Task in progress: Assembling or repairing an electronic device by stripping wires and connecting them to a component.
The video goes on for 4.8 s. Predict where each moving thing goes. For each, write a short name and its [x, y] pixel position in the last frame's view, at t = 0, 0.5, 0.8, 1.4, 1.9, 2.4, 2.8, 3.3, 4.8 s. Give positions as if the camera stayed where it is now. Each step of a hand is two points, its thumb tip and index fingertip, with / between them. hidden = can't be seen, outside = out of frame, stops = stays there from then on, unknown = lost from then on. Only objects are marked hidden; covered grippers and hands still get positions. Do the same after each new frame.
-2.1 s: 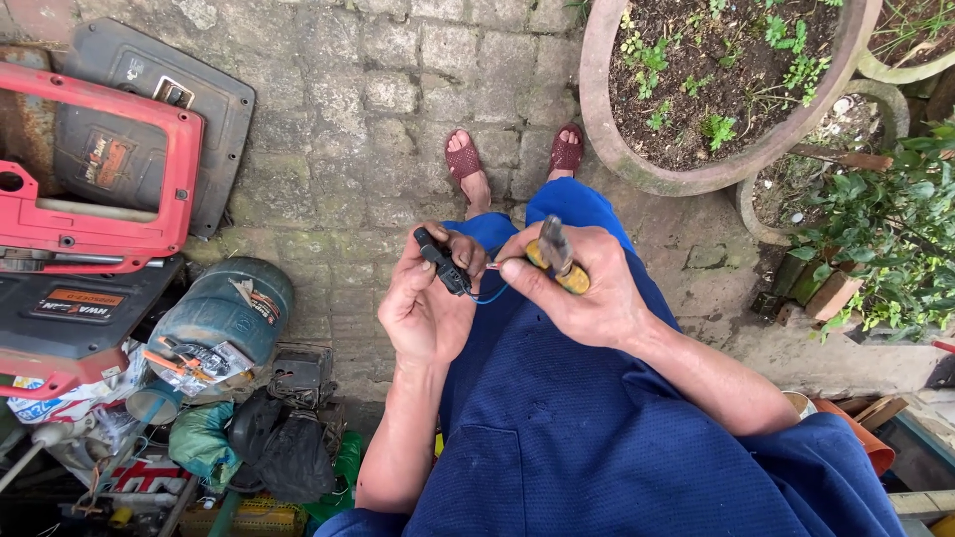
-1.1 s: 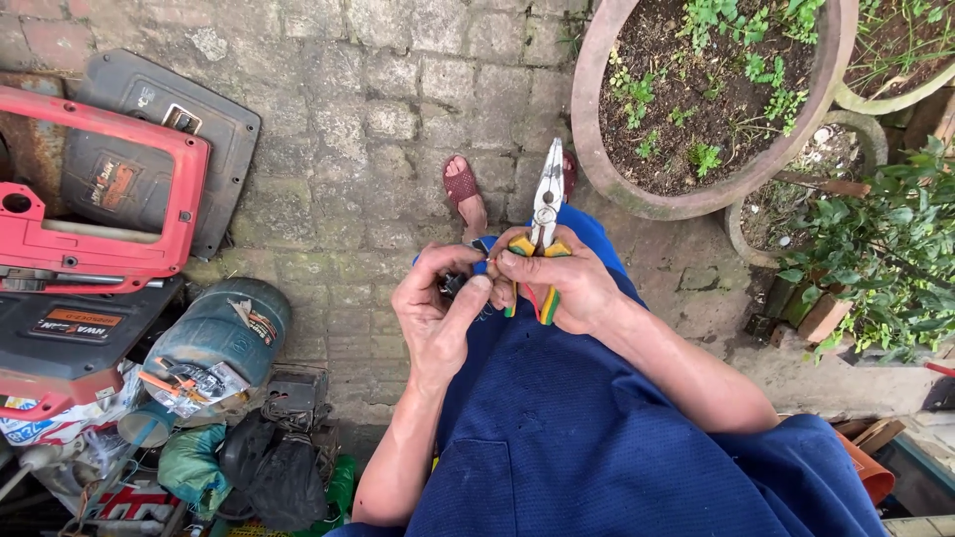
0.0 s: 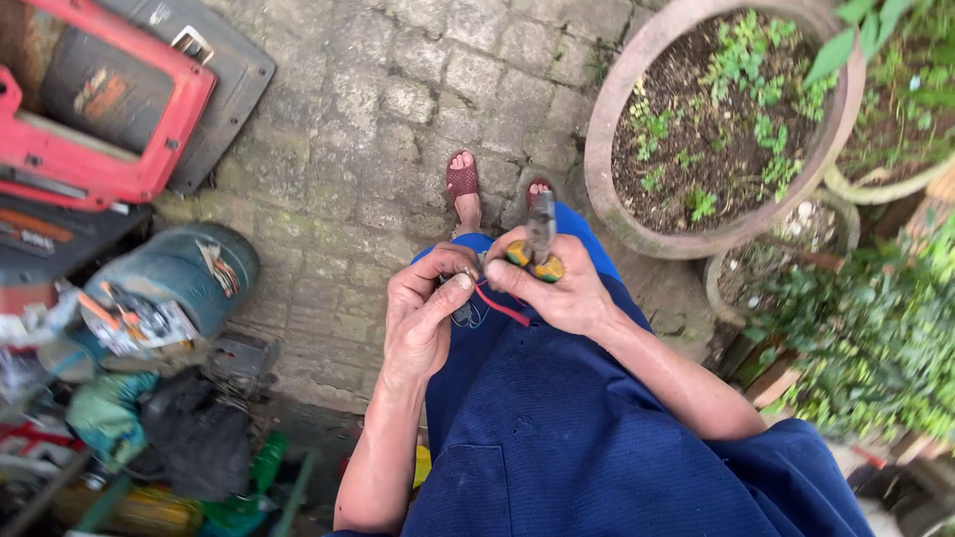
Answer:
black trigger switch with wires: [452, 283] [516, 450] [515, 525] outside outside outside outside hidden outside
pliers with yellow-green handles: [539, 242] [551, 378] [503, 483] outside outside outside outside outside outside
short red wire piece: [500, 306] [530, 462] [525, 523] outside outside outside outside outside outside
left hand: [469, 278]/[474, 275] [517, 413]/[519, 406] [501, 501]/[503, 495] outside outside outside outside outside outside
right hand: [489, 271]/[491, 264] [515, 418]/[508, 405] [493, 507]/[487, 503] outside outside outside outside outside outside

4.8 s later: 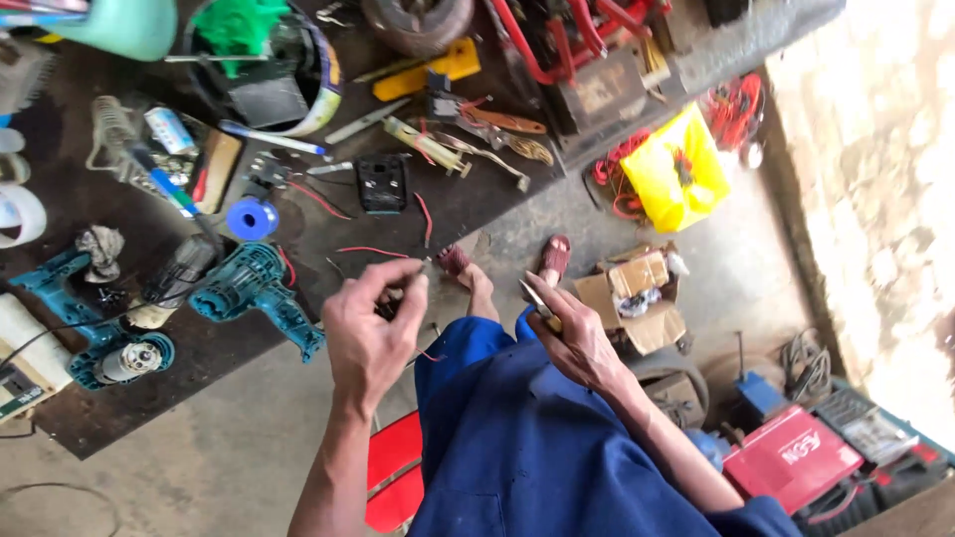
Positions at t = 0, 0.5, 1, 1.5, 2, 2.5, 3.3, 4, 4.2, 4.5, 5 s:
black trigger switch with wires: [389, 303] [595, 337] [699, 336] [720, 337] [716, 347] [751, 401] [774, 403] stops
pliers with yellow-green handles: [542, 306] [605, 315] [705, 316] [692, 323] [696, 324] [726, 362] [750, 358] [748, 354] [742, 353] stops
left hand: [422, 277]/[420, 265] [607, 313]/[617, 307] [704, 312]/[719, 312] [723, 315]/[738, 315] [718, 322]/[733, 324] [765, 382]/[764, 372] [787, 381]/[780, 370] [785, 374]/[781, 369] [781, 373]/[779, 367] [782, 367]/[776, 363] [794, 373]/[773, 365]
right hand: [533, 314]/[529, 278] [591, 325]/[594, 281] [690, 335]/[693, 273] [679, 320]/[669, 290] [688, 323]/[673, 299] [709, 343]/[706, 310] [732, 337]/[733, 308] [731, 333]/[728, 305] [723, 328]/[724, 311] [721, 330]/[720, 305] [719, 332]/[715, 308]

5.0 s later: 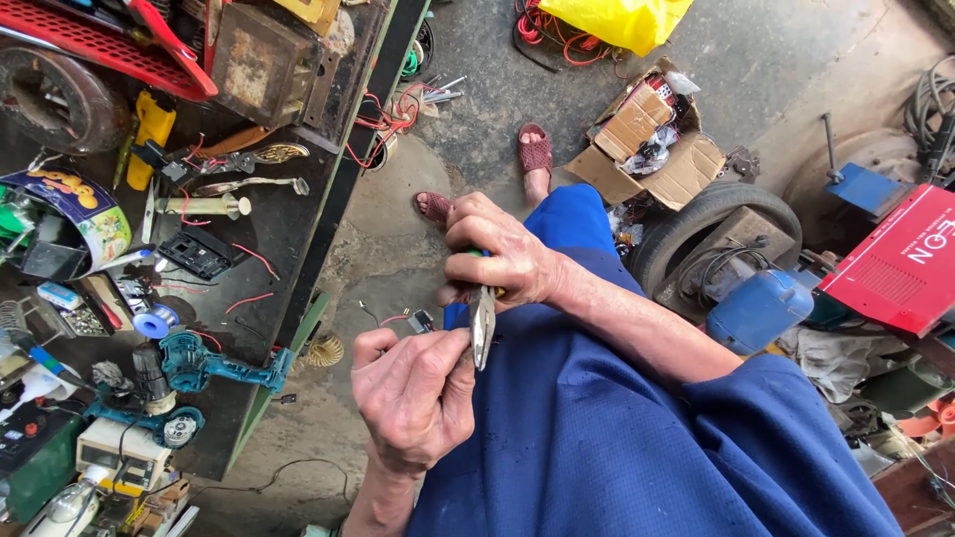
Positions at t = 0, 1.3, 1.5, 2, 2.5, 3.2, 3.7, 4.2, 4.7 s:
black trigger switch with wires: [440, 392] [433, 400] [436, 404] [432, 404] [412, 407] [362, 414] [282, 449] [244, 426] [244, 390]
pliers with yellow-green handles: [483, 306] [477, 307] [476, 310] [474, 310] [456, 312] [407, 326] [324, 364] [264, 373] [276, 326]
left hand: [470, 348]/[469, 336] [464, 349]/[461, 336] [466, 354]/[463, 341] [460, 355]/[458, 340] [439, 357]/[441, 347] [378, 367]/[384, 361] [291, 403]/[297, 397] [246, 392]/[246, 392] [238, 362]/[245, 356]
right hand: [443, 302]/[445, 268] [443, 313]/[442, 271] [443, 315]/[438, 273] [433, 314]/[444, 277] [425, 319]/[416, 280] [374, 330]/[389, 302] [305, 370]/[312, 339] [258, 394]/[274, 360] [282, 340]/[271, 322]

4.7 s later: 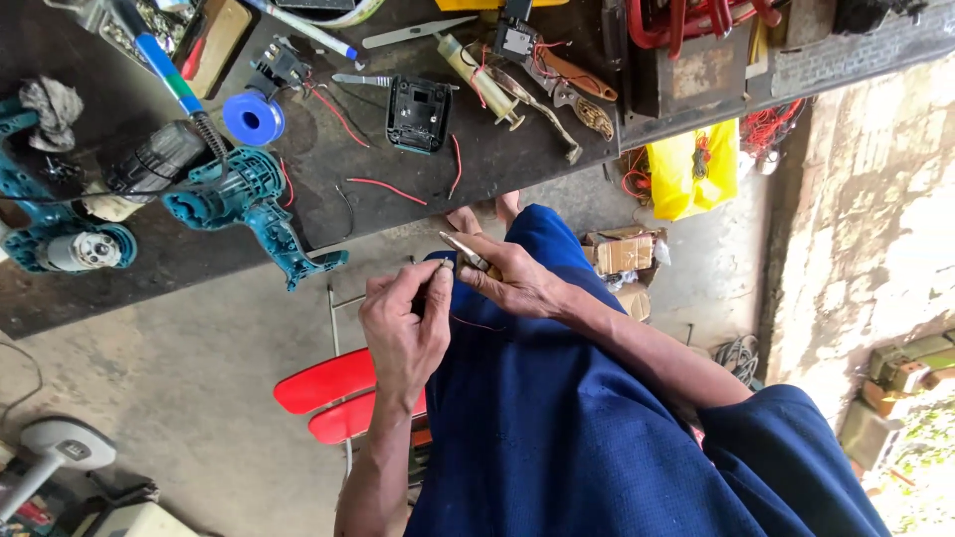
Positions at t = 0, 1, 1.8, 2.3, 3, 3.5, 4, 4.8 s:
black trigger switch with wires: [419, 301] [440, 282] [424, 300] [513, 289] [852, 322] outside outside outside
pliers with yellow-green handles: [472, 255] [476, 250] [587, 99] [579, 104] [579, 104] hidden hidden hidden
left hand: [441, 270]/[445, 267] [456, 247]/[458, 245] [423, 253]/[426, 249] [533, 263]/[535, 251] [847, 337]/[865, 294] outside outside outside
right hand: [459, 270]/[441, 240] [468, 262]/[474, 260] [562, 136]/[609, 92] [550, 274]/[539, 251] [936, 373]/[949, 370] outside outside outside

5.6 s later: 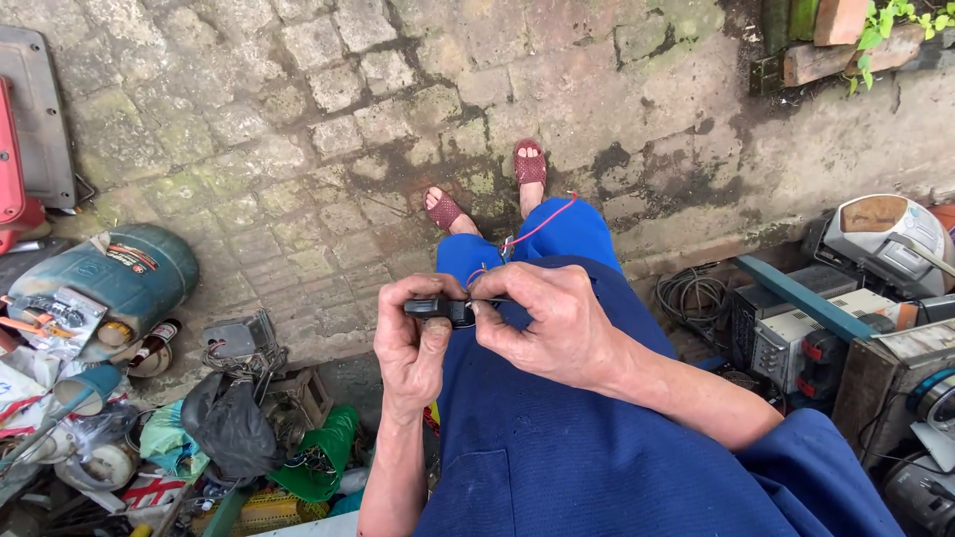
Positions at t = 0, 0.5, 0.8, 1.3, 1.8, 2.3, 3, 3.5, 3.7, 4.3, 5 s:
black trigger switch with wires: [440, 310] [428, 323] [430, 332] [434, 336] [433, 341] [427, 338] [413, 329] [415, 333] [416, 335] [417, 323] [415, 327]
left hand: [443, 318]/[440, 288] [446, 332]/[444, 310] [450, 339]/[447, 319] [452, 339]/[445, 320] [454, 343]/[449, 327] [450, 341]/[446, 325] [435, 333]/[428, 317] [432, 337]/[428, 319] [436, 336]/[433, 320] [431, 325]/[427, 309] [427, 334]/[426, 319]
right hand: [472, 302]/[473, 297] [464, 311]/[457, 314] [468, 321]/[459, 321] [470, 320]/[461, 318] [465, 325]/[455, 324] [456, 318]/[445, 318] [445, 316]/[435, 313] [447, 320]/[440, 320] [448, 319]/[438, 322] [450, 309]/[437, 305] [437, 301]/[432, 305]

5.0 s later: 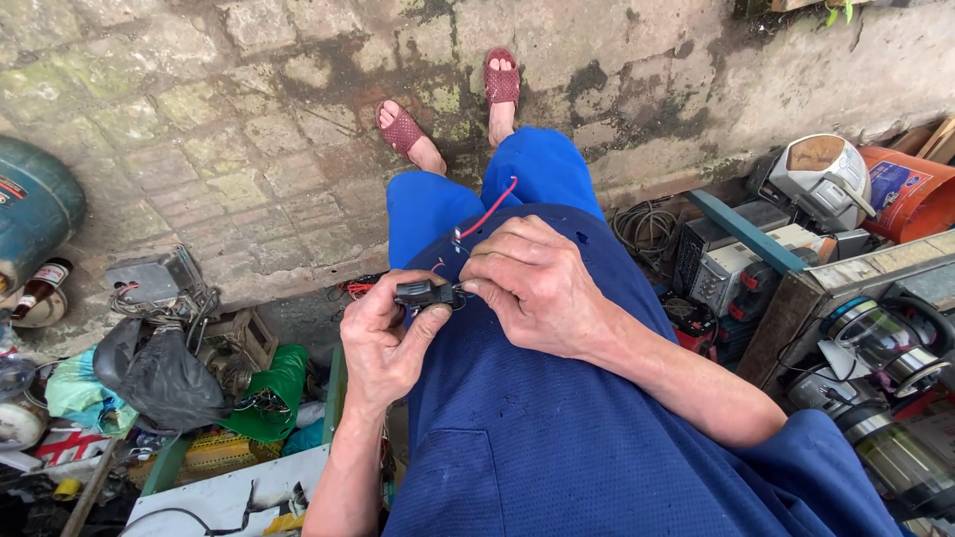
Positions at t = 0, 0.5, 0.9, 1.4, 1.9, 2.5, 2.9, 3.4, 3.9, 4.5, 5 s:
black trigger switch with wires: [427, 294] [417, 290] [405, 297] [397, 306] [396, 314] [379, 318] [412, 326] [511, 349] [567, 456] [623, 524] [585, 518]
left hand: [443, 302]/[439, 284] [437, 300]/[431, 283] [427, 304]/[420, 287] [422, 309]/[415, 290] [414, 318]/[409, 299] [404, 321]/[400, 305] [436, 324]/[429, 310] [527, 345]/[520, 334] [576, 446]/[566, 440] [625, 517]/[619, 513] [586, 519]/[578, 514]
right hand: [463, 268]/[458, 273] [448, 271]/[447, 274] [436, 275]/[438, 275] [419, 284]/[421, 284] [426, 294]/[418, 298] [406, 303]/[404, 303] [430, 315]/[433, 309] [523, 341]/[521, 333] [568, 459]/[568, 448] [619, 528]/[618, 520] outside

